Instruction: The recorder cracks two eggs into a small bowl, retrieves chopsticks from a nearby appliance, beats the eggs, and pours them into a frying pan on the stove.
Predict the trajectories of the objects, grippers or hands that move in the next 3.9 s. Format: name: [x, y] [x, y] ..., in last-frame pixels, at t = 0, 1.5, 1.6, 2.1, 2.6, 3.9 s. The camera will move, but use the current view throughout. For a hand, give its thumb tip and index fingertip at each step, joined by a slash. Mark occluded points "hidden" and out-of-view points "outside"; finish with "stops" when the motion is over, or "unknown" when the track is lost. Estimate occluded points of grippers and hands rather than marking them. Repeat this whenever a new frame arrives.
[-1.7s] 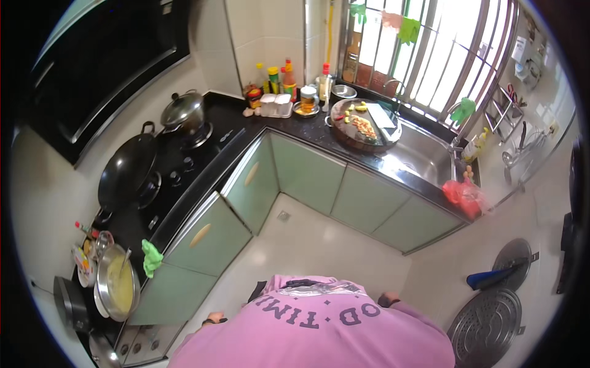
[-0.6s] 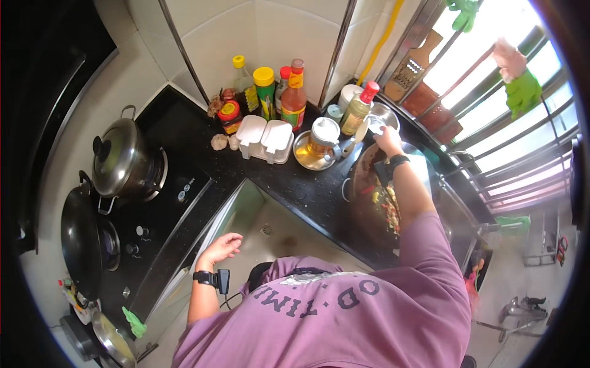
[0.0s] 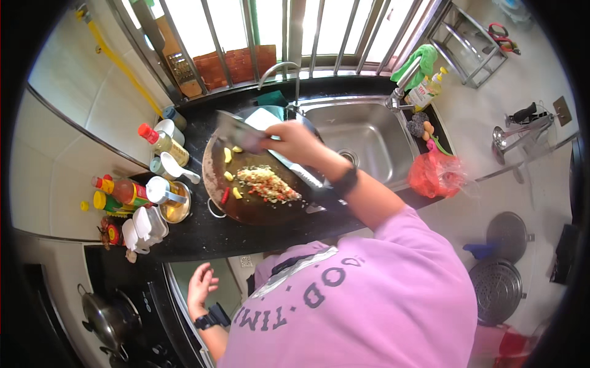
small stainless steel bowl: [242, 132] [317, 156] stops
brown egg: [427, 126] [438, 122] [437, 122] [410, 173] [395, 148] [342, 146]
left hand: [210, 272]/[209, 265] [297, 187]/[292, 174] [303, 186]/[297, 171] [314, 181]/[309, 164] [329, 148]/[325, 134] [299, 146]/[296, 140]
right hand: [265, 145]/[265, 140] [423, 126]/[424, 122] [422, 127]/[423, 123] [383, 179]/[380, 174] [341, 138]/[329, 137] [311, 144]/[302, 139]

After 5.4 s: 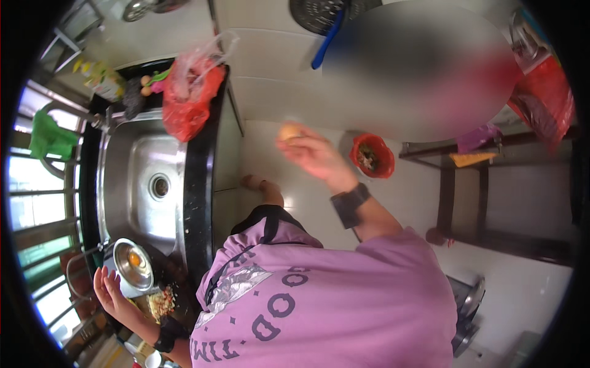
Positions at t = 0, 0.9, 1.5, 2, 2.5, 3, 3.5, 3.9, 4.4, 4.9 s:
brown egg: [147, 90] hidden hidden [162, 194] [118, 243] [120, 269] [123, 266] [123, 265] [119, 274] [117, 277]
left hand: [104, 279]/[99, 269] [114, 285]/[104, 279] [148, 305]/[142, 305] [133, 285]/[124, 282] [124, 263]/[114, 258] [121, 267]/[120, 267] [124, 263]/[123, 265] [126, 263]/[124, 264] [125, 279]/[116, 274] [114, 281]/[110, 278]
right hand: [298, 141]/[288, 125] [143, 94]/[143, 90] [140, 149]/[134, 142] [167, 195]/[160, 193] [111, 235]/[114, 238] [118, 270]/[119, 266] [122, 267]/[123, 263] [124, 268]/[124, 262] [120, 262]/[117, 270] [113, 271]/[113, 274]

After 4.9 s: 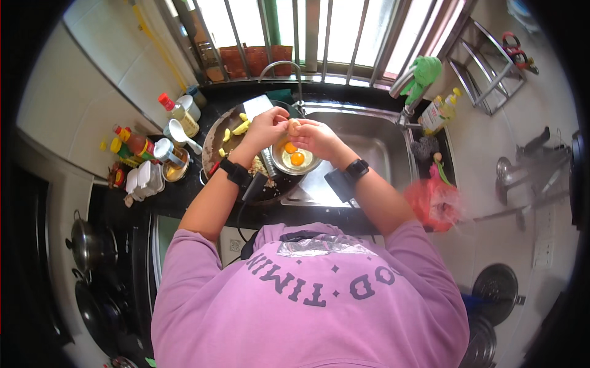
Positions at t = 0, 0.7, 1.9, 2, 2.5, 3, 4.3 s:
brown egg: [293, 127] [405, 328] hidden hidden hidden hidden hidden
brown egg: [437, 156] [437, 156] hidden hidden [362, 198] [323, 147] [298, 134]
left hand: [289, 123]/[289, 117] [326, 121]/[332, 116] [270, 146]/[269, 133] [264, 149]/[262, 136] [280, 143]/[282, 131] [316, 148]/[320, 139] [298, 135]/[299, 132]
right hand: [301, 126]/[294, 121] [405, 333]/[412, 325] [438, 154]/[439, 153] [441, 149]/[443, 147] [363, 195]/[362, 189] [331, 134]/[322, 137] [300, 133]/[298, 132]

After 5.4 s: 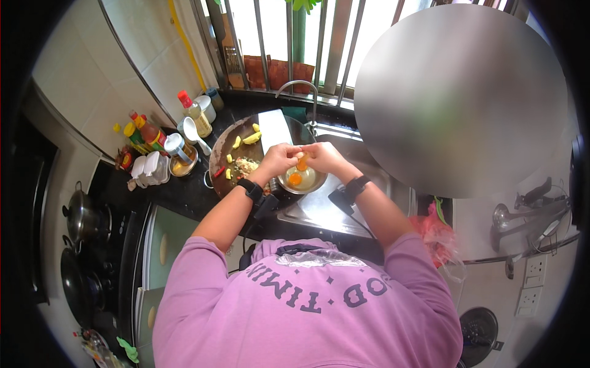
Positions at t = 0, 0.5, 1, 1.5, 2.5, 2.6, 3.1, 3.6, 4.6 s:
brown egg: [301, 154] [303, 141] [362, 203] hidden hidden hidden hidden hidden hidden
left hand: [298, 158]/[301, 151] [298, 146]/[300, 130] [317, 151]/[326, 138] [370, 199]/[378, 191] [389, 144]/[392, 146] [385, 139]/[391, 141] [391, 131]/[398, 132] [359, 142]/[366, 144] [397, 154]/[396, 155]
right hand: [309, 160]/[304, 151] [308, 150]/[306, 129] [367, 215]/[361, 196] outside [426, 162]/[426, 162] [424, 156]/[423, 157] [425, 155]/[426, 154] [368, 150]/[358, 150] [414, 156]/[409, 159]

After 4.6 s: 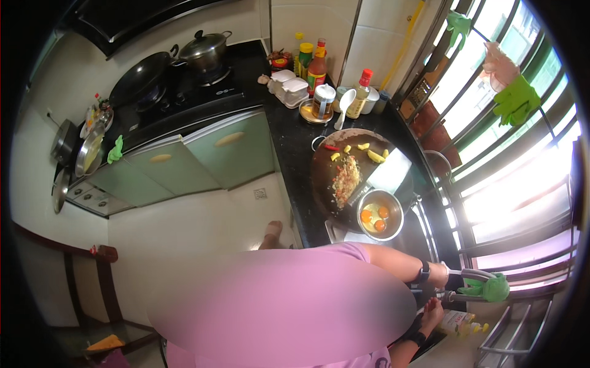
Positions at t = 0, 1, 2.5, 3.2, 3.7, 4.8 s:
left hand: [435, 285]/[434, 285] [361, 270]/[375, 268] [148, 286]/[151, 287] [146, 295]/[150, 296] [111, 301]/[115, 303] [64, 312]/[68, 313]
right hand: [440, 300]/[435, 298] [383, 288]/[400, 276] [144, 180]/[145, 179] [97, 199]/[98, 201] [76, 216]/[77, 216] [66, 266]/[69, 265]

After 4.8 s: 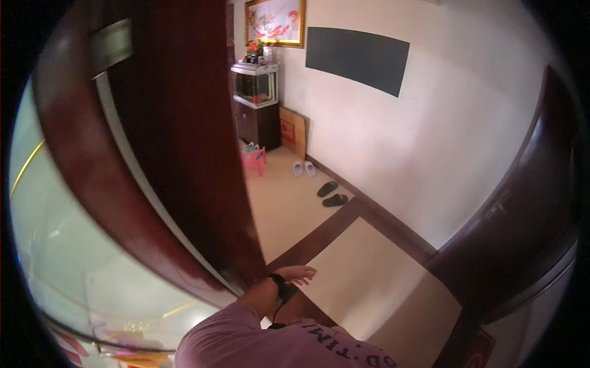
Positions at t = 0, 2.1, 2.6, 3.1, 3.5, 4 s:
left hand: [313, 273]/[314, 272] [225, 213]/[226, 217] [165, 167]/[166, 170] [181, 182]/[183, 185] [134, 173]/[135, 174] [126, 179]/[126, 182]
right hand: [373, 337]/[373, 337] [243, 132]/[243, 134] [225, 132]/[226, 134] [157, 126]/[158, 127] [165, 133]/[166, 134] [121, 150]/[123, 150]

